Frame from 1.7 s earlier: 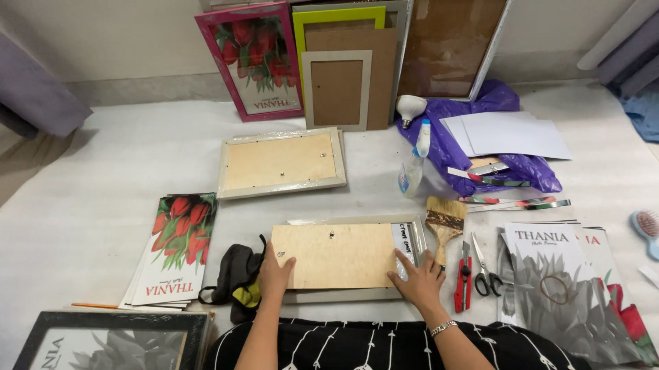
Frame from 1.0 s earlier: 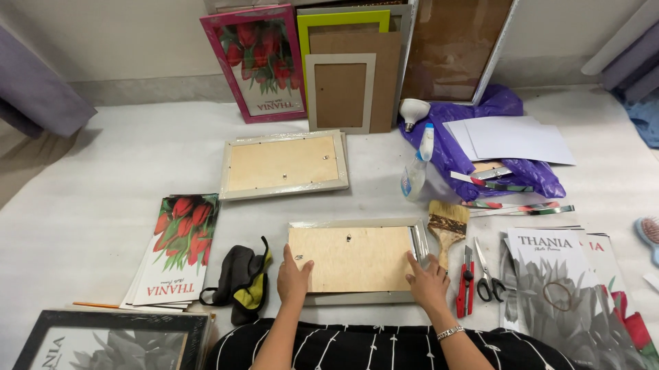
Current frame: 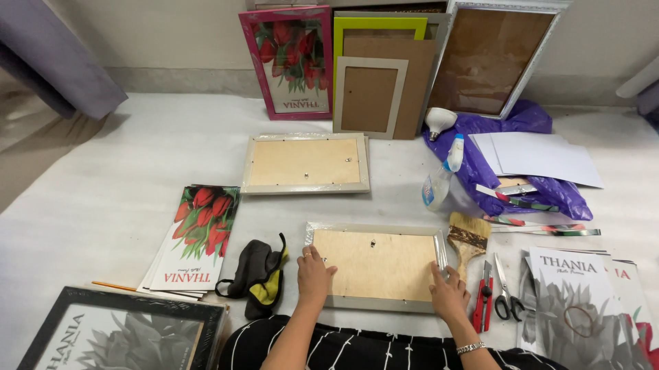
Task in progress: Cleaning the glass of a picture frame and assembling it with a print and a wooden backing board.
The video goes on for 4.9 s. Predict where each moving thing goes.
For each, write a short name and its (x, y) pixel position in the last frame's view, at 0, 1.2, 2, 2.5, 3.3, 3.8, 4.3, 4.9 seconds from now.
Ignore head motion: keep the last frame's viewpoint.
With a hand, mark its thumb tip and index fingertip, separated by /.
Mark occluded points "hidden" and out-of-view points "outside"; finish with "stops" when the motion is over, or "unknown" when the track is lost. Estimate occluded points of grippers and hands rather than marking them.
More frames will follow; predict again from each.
left hand: (335, 268)/(309, 247) (316, 275)/(315, 254) (317, 272)/(321, 247) (315, 278)/(319, 250) (323, 273)/(323, 243) (318, 293)/(298, 269) (321, 290)/(297, 277) (326, 295)/(296, 273)
right hand: (433, 284)/(433, 261) (432, 282)/(435, 261) (432, 286)/(436, 265) (432, 293)/(436, 269) (431, 294)/(437, 272) (431, 287)/(442, 269) (465, 284)/(465, 275) (434, 286)/(430, 279)

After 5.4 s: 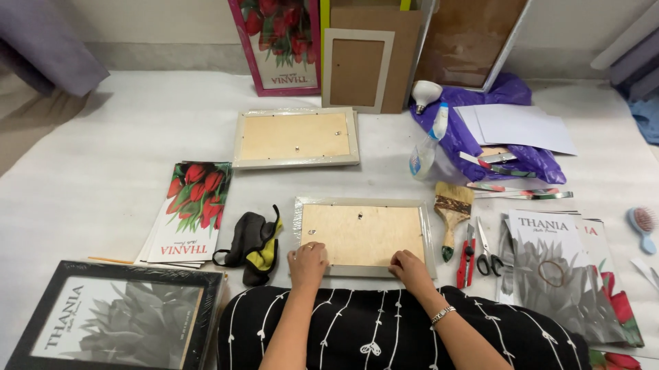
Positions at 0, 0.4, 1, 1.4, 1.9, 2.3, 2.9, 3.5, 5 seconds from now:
left hand: (326, 264)/(324, 247) (332, 265)/(330, 253) (330, 257)/(329, 257) (333, 265)/(328, 255) (312, 245)/(300, 233) (312, 244)/(303, 235) (329, 219)/(328, 204) (327, 215)/(328, 204) (380, 213)/(383, 205)
right hand: (389, 269)/(393, 265) (388, 266)/(393, 265) (400, 251)/(402, 252) (412, 249)/(415, 250) (408, 256)/(412, 256) stops

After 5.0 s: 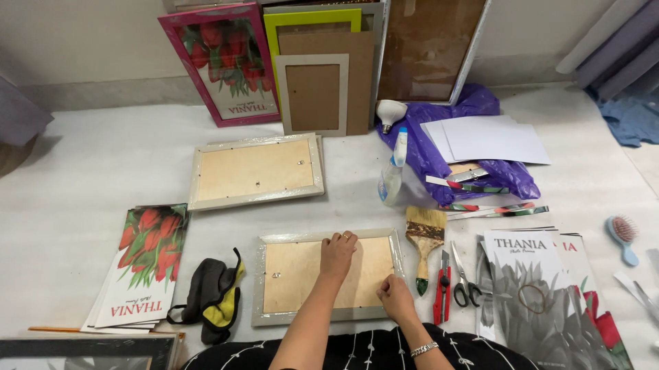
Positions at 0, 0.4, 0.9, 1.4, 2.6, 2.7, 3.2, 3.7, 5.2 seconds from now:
wide wooden paintbrush: (424, 235) (424, 235) (424, 235) (424, 235) (437, 269) (440, 267) (399, 260) (399, 281) (306, 303)
left hand: (351, 248)/(353, 239) (377, 261)/(373, 260) (391, 268)/(375, 263) (391, 268)/(378, 265) (266, 289)/(260, 286) (266, 290)/(260, 287) (266, 286)/(261, 283) (262, 283)/(259, 280) (230, 284)/(231, 282)
right hand: (380, 293)/(385, 292) (390, 294)/(385, 286) (383, 295)/(387, 294) (382, 294)/(387, 294) (425, 270)/(432, 265) (424, 266)/(428, 258) (384, 261)/(389, 255) (384, 284)/(383, 277) (297, 310)/(300, 303)

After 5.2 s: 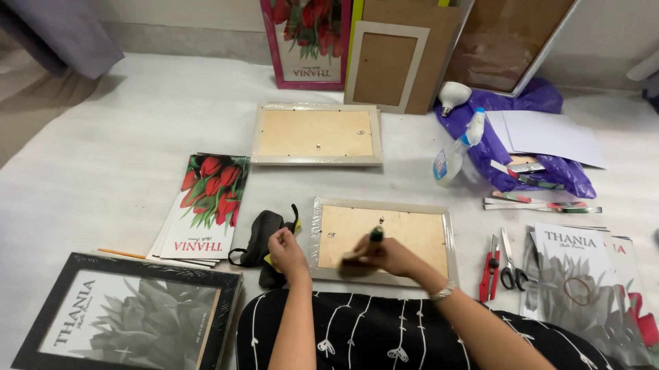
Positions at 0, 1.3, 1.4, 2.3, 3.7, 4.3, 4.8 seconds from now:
wide wooden paintbrush: (364, 257) (454, 267) (467, 258) (341, 243) (373, 209) (420, 211) (457, 243)
right hand: (358, 262)/(359, 257) (448, 267)/(451, 261) (464, 267)/(469, 257) (334, 231)/(340, 231) (364, 211)/(372, 207) (423, 213)/(422, 206) (448, 233)/(461, 235)

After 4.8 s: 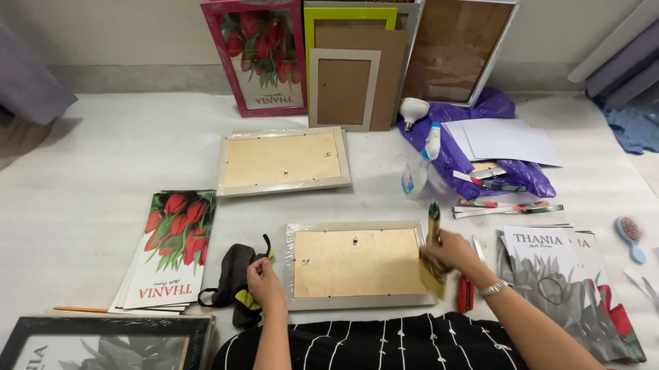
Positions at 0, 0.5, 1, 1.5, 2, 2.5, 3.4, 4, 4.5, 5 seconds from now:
wide wooden paintbrush: (432, 258) (434, 263) (425, 229) (444, 275) (292, 273) (436, 240) (366, 245) (348, 258) (348, 273) (383, 279)
right hand: (422, 249)/(435, 250) (424, 252)/(432, 250) (418, 223)/(433, 227) (430, 270)/(446, 264) (285, 271)/(292, 261) (427, 235)/(438, 238) (370, 247)/(371, 232) (342, 261)/(344, 254) (339, 269)/(351, 265) (377, 282)/(383, 266)

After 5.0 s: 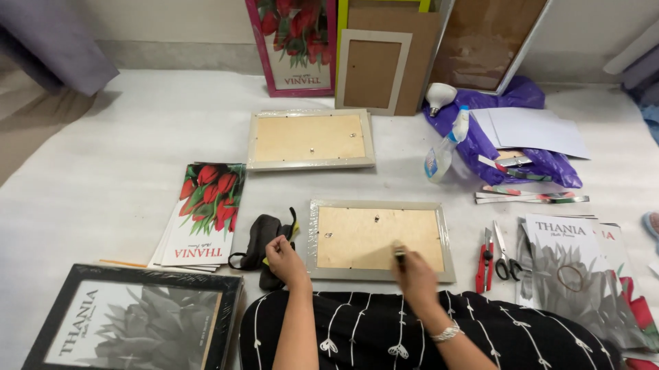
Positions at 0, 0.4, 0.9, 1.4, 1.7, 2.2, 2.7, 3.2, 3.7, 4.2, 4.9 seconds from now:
wide wooden paintbrush: (398, 257) (330, 255) (458, 246) (438, 188) (401, 243) (372, 251) (354, 248) (342, 246) (333, 244) (322, 210) (464, 210)
right hand: (393, 259)/(399, 244) (320, 255)/(325, 250) (455, 248)/(463, 244) (440, 190)/(439, 178) (402, 242)/(395, 234) (373, 252)/(366, 245) (353, 245)/(350, 239) (340, 241)/(338, 234) (327, 241)/(329, 233) (319, 206)/(321, 199) (460, 200)/(467, 217)

